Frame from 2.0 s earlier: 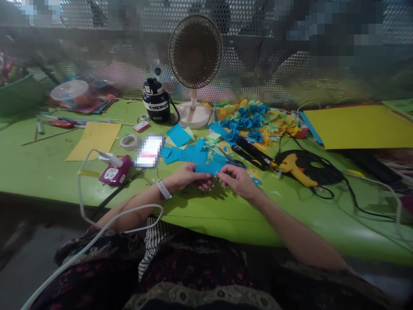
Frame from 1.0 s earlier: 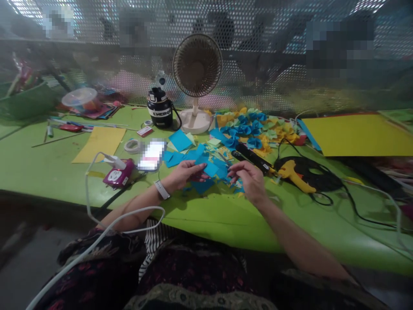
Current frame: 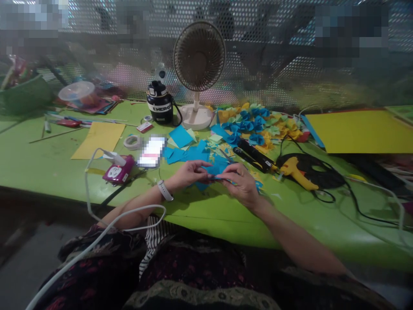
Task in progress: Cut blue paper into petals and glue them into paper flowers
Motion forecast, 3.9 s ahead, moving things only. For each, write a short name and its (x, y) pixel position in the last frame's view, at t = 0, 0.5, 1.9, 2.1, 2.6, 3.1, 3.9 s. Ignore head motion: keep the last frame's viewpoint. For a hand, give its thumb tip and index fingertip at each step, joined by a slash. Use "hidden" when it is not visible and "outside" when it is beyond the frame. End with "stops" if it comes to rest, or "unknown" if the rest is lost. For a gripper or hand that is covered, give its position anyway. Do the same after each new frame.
left hand: (214, 176)/(212, 168) (215, 179)/(213, 173) (216, 177)/(211, 176) (216, 179)/(212, 178) (218, 182)/(210, 187) (216, 177)/(207, 181) (214, 171)/(205, 171)
right hand: (219, 179)/(215, 179) (216, 174)/(220, 176) (220, 170)/(225, 172) (218, 172)/(226, 181) (215, 176)/(225, 185) (215, 176)/(222, 184) (224, 170)/(226, 176)

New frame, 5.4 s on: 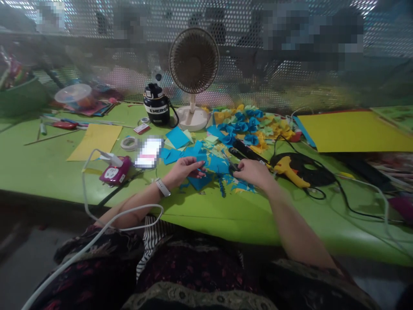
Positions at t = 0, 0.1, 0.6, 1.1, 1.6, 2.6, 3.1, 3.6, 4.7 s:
black-handled scissors: (232, 165) (231, 165) (219, 171) (206, 171) (206, 171) (209, 172) (210, 172) (211, 172) (213, 173)
right hand: (236, 173)/(239, 173) (237, 172)/(239, 170) (218, 174)/(227, 174) (211, 181)/(219, 180) (210, 181)/(219, 180) (210, 181)/(220, 181) stops

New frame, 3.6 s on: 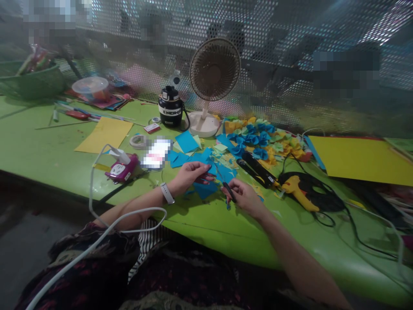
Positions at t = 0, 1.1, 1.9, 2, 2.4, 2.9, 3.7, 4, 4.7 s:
blue paper piece: (212, 170) (213, 174) (212, 173) (212, 173) (210, 169) (208, 169) (217, 175) (220, 175) (223, 174)
black-handled scissors: (226, 185) (227, 187) (227, 187) (227, 186) (235, 174) stops
left hand: (212, 165)/(208, 171) (214, 169)/(209, 174) (213, 167)/(208, 171) (212, 168)/(208, 171) (208, 161)/(205, 167) (211, 173)/(211, 166) (219, 178)/(216, 173) (212, 173)/(212, 168) (175, 158)/(174, 158)
right hand: (218, 190)/(229, 193) (219, 191)/(230, 193) (220, 190)/(230, 194) (220, 190)/(230, 194) (231, 178)/(239, 180) (235, 176)/(240, 176) (215, 185)/(218, 190) (222, 179)/(224, 186) (220, 182)/(222, 188)

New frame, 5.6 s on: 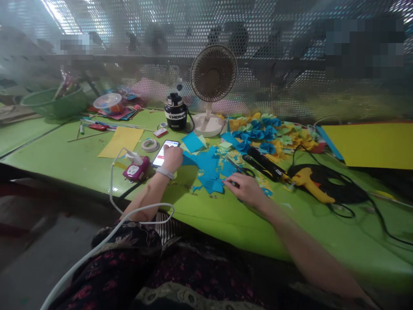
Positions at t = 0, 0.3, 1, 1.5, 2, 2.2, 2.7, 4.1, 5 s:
blue paper piece: hidden hidden (191, 160) (192, 160) (197, 148) (214, 159) (220, 176) stops
left hand: (178, 157)/(179, 159) (181, 159)/(179, 159) (188, 162)/(186, 158) (187, 160)/(186, 159) (195, 148)/(194, 151) (212, 158)/(207, 158) (220, 172)/(217, 170) (223, 180)/(226, 169) (223, 181)/(226, 170)
right hand: (224, 182)/(225, 187) (224, 183)/(225, 187) (222, 187)/(223, 190) (222, 187)/(223, 190) (225, 182)/(222, 180) (228, 177)/(224, 165) (227, 184)/(220, 175) (228, 177)/(230, 180) (225, 176)/(233, 183)

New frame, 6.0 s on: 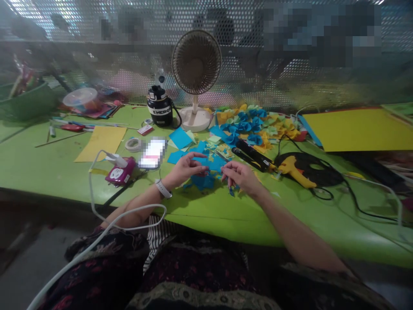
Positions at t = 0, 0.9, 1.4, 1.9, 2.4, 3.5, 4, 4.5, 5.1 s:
blue paper piece: (214, 164) (216, 164) (214, 170) (213, 174) (213, 173) (214, 173) (215, 173) (216, 170) (213, 174)
left hand: (210, 168)/(206, 159) (208, 162)/(207, 159) (210, 167)/(206, 163) (211, 170)/(206, 169) (212, 172)/(207, 172) (213, 174)/(213, 174) (214, 174)/(213, 174) (214, 175)/(211, 177) (216, 180)/(210, 183)
right hand: (217, 170)/(223, 174) (220, 166)/(224, 173) (212, 175)/(216, 181) (218, 178)/(214, 178) (217, 176)/(214, 176) (215, 173)/(218, 174) (215, 173)/(218, 174) (216, 170)/(222, 177) (214, 173)/(221, 183)

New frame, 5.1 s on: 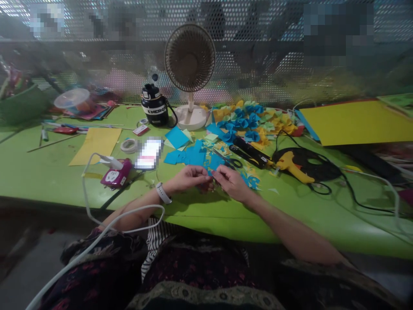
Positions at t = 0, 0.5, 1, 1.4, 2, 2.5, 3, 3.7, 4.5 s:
blue paper piece: (210, 173) (211, 172) (205, 165) (204, 161) stops
black-handled scissors: (230, 161) (230, 161) (228, 160) (230, 162) (233, 157) (216, 175) stops
left hand: (214, 179)/(208, 182) (212, 172)/(207, 174) (207, 165)/(204, 164) (207, 163)/(203, 165) (202, 158)/(199, 160) stops
right hand: (211, 172)/(219, 181) (213, 170)/(218, 178) (231, 168)/(234, 163) (234, 170)/(236, 166) (234, 165)/(241, 163) (209, 185)/(220, 180) (208, 185)/(219, 181) (209, 181)/(220, 180) (210, 180)/(219, 181)

